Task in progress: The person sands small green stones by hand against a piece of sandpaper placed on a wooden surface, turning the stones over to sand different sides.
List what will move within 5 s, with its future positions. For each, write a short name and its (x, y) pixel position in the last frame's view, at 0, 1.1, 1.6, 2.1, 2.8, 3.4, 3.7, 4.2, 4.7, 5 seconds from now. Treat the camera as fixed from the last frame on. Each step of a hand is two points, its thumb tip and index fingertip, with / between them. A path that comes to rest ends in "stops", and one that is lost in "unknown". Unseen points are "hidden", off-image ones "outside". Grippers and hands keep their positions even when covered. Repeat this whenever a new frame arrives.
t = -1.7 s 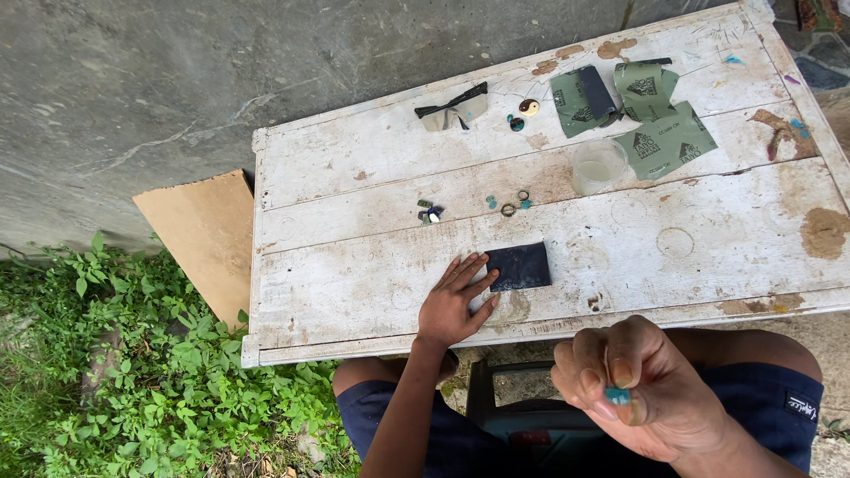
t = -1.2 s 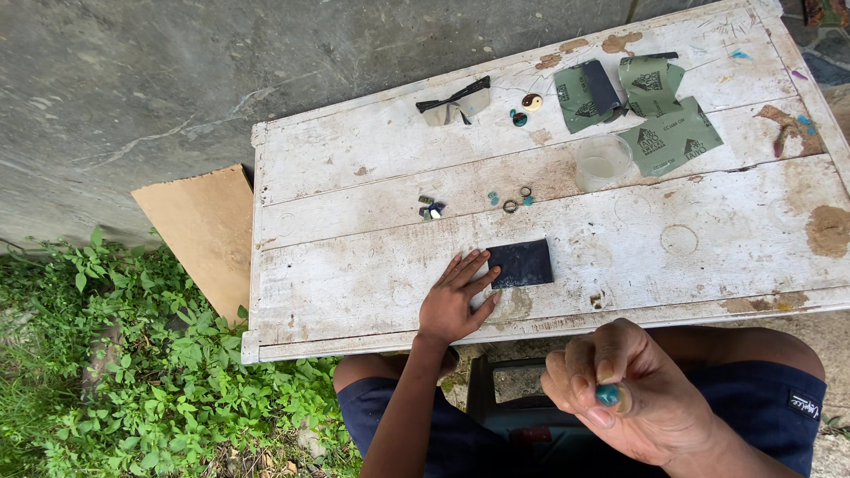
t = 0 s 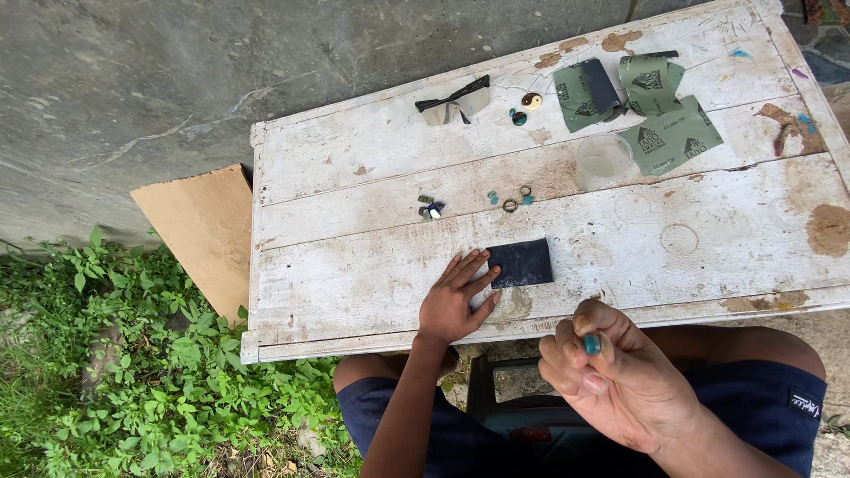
small blue-green stone: (592, 344) (578, 339) (597, 340) (601, 351) (597, 345) (570, 276) (580, 303) (580, 282) (611, 269) (600, 253)
right hand: (594, 348)/(584, 337) (595, 345)/(581, 323) (591, 358)/(614, 330) (604, 371)/(618, 346) (598, 367)/(607, 333) (578, 289)/(571, 267) (585, 325)/(590, 295) (594, 300)/(590, 274) (613, 285)/(615, 256) (612, 263)/(602, 235)

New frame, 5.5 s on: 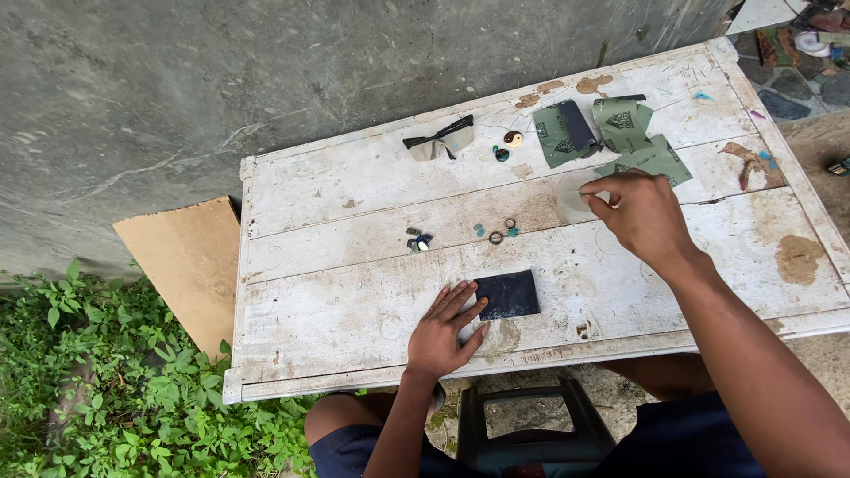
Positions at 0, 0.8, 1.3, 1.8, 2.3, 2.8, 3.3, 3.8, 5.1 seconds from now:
right hand: (594, 199)/(583, 188) (580, 198)/(579, 205) (553, 211)/(535, 196) (506, 286)/(496, 280) (531, 300)/(512, 294) (520, 290)/(511, 285) (518, 288)/(512, 285) (514, 306)/(506, 301) (513, 303)/(507, 302)

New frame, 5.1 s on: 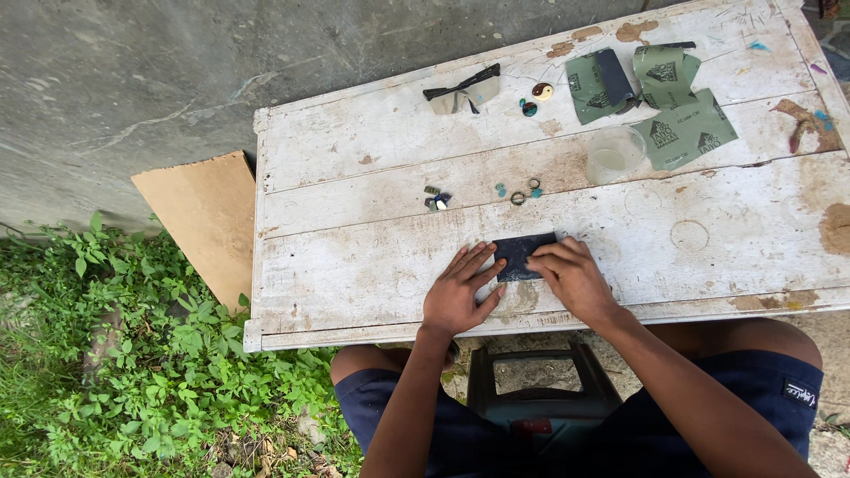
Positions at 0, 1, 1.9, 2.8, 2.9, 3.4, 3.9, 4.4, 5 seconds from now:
right hand: (534, 266)/(527, 264) (542, 260)/(536, 256) (545, 253)/(539, 252) (537, 265)/(531, 261) (532, 268)/(529, 266) (538, 264)/(530, 262) (543, 261)/(535, 256) stops

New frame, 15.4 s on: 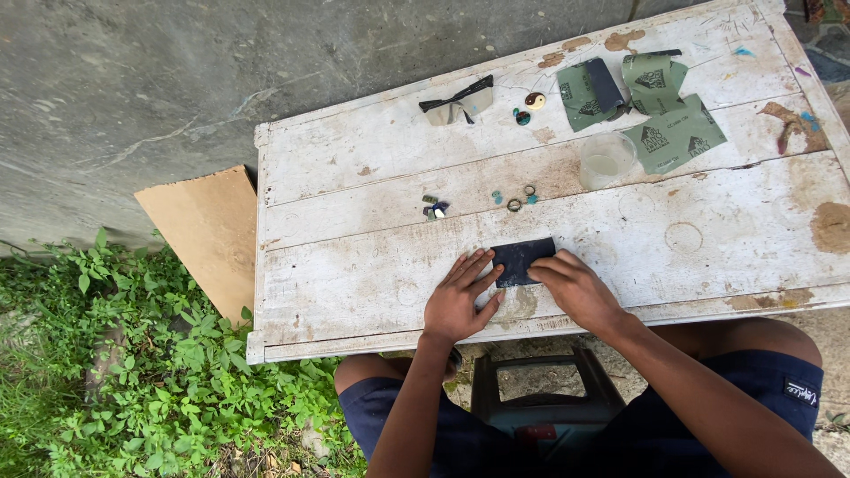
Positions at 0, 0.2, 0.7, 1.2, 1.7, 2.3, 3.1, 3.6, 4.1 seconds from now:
right hand: (539, 279)/(531, 277) (543, 264)/(540, 263) (543, 269)/(534, 268) (533, 273)/(530, 272) (541, 264)/(537, 264) (544, 268)/(537, 266) (534, 271)/(531, 266) (537, 266)/(535, 263) (544, 260)/(541, 259)

